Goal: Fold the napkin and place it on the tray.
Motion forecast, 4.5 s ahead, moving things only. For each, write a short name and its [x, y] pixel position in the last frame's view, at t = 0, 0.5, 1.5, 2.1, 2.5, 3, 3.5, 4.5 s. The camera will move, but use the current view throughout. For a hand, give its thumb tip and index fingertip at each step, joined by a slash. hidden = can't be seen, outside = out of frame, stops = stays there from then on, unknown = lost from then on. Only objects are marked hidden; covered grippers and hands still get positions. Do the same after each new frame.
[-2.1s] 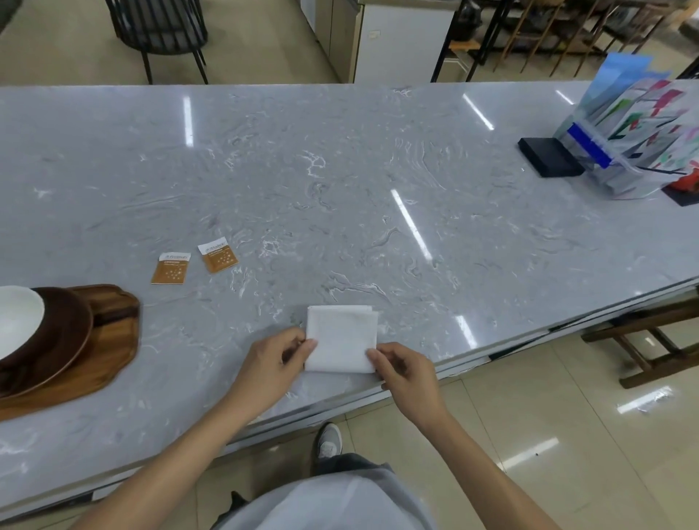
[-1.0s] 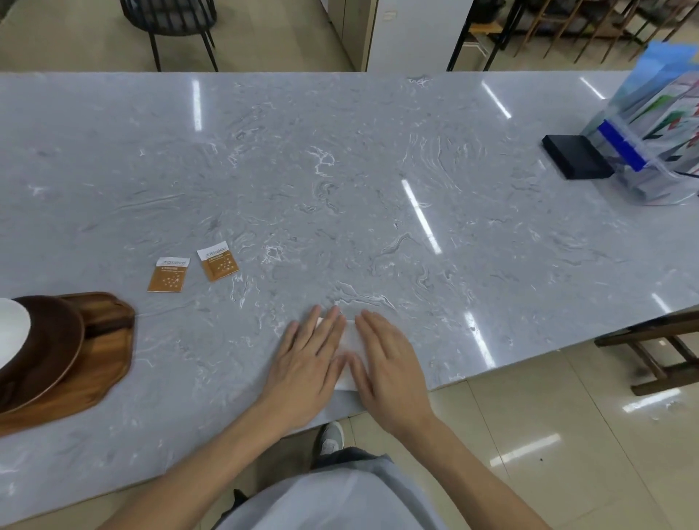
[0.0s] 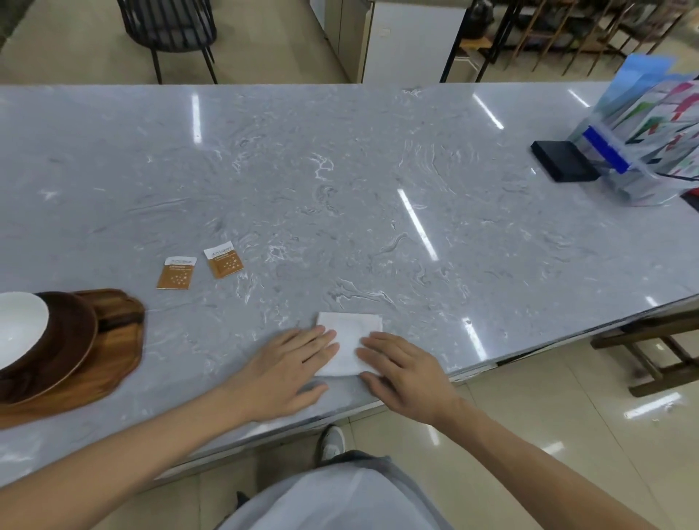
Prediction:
white napkin: [348, 343] [348, 339] [336, 352] [339, 352] [339, 359] [343, 358] [356, 343] [151, 375]
left hand: [325, 386]/[331, 347] [325, 312]/[326, 316] [295, 349]/[323, 333] [320, 347]/[330, 335] [321, 369]/[324, 336] [335, 365]/[356, 332] [359, 354]/[377, 322] [125, 344]/[117, 353]
right hand: [365, 371]/[363, 350] [365, 313]/[365, 296] [377, 347]/[356, 344] [375, 361]/[354, 347] [359, 366]/[357, 335] [361, 364]/[369, 325] [380, 338]/[390, 314] [179, 375]/[157, 352]

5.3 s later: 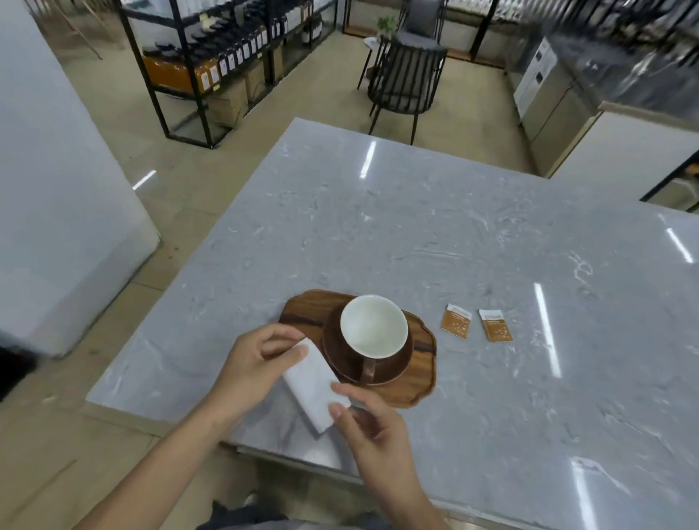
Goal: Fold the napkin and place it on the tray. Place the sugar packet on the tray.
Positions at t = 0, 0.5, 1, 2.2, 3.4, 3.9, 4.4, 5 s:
white napkin: [313, 384] [304, 338] [305, 340] [309, 333] [305, 329] stops
orange and white sugar packet: [457, 320] [457, 320] [457, 320] [457, 320] [454, 319] [451, 314] [489, 297] [486, 341]
left hand: [305, 350]/[304, 338] [314, 312]/[320, 296] [303, 319]/[317, 306] [308, 312]/[326, 290] [434, 288]/[438, 275] [446, 298]/[440, 290] [495, 290]/[492, 285] [488, 338]/[490, 329]
right hand: [330, 406]/[332, 387] [294, 377]/[304, 353] [290, 372]/[305, 354] [303, 370]/[307, 351] [463, 313]/[469, 322] [454, 316]/[456, 312] [505, 292]/[498, 291] [522, 320]/[510, 322]

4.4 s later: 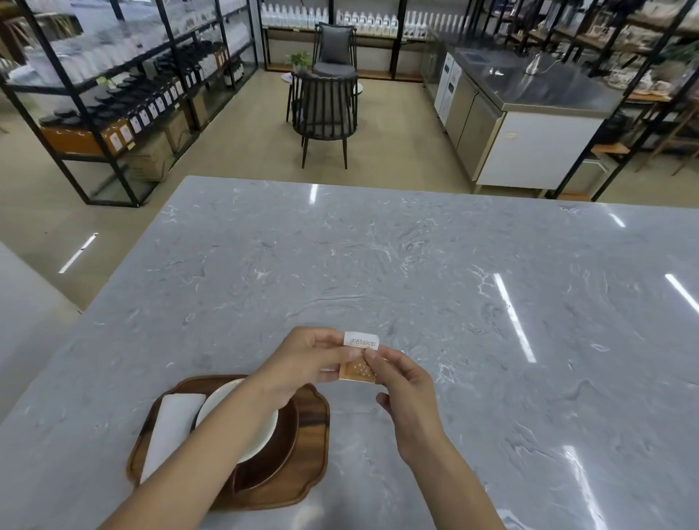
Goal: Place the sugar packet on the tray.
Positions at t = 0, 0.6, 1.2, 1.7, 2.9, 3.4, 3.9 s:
orange and white sugar packet: [359, 357] [367, 406] [353, 415] [351, 420] [303, 453] [300, 454] [299, 462]
orange and white sugar packet: [398, 369] [395, 370] [392, 376] [397, 406] [315, 441] [314, 444] [311, 452]
left hand: [359, 352]/[362, 343] [365, 404]/[367, 391] [347, 415]/[349, 405] [346, 414]/[351, 405] [315, 491]/[308, 466] [305, 499]/[300, 472] [309, 497]/[311, 470]
right hand: [369, 351]/[367, 348] [410, 367]/[399, 371] [396, 370]/[394, 371] [403, 394]/[396, 395] [318, 426]/[318, 423] [316, 425]/[320, 414] [321, 404]/[328, 402]

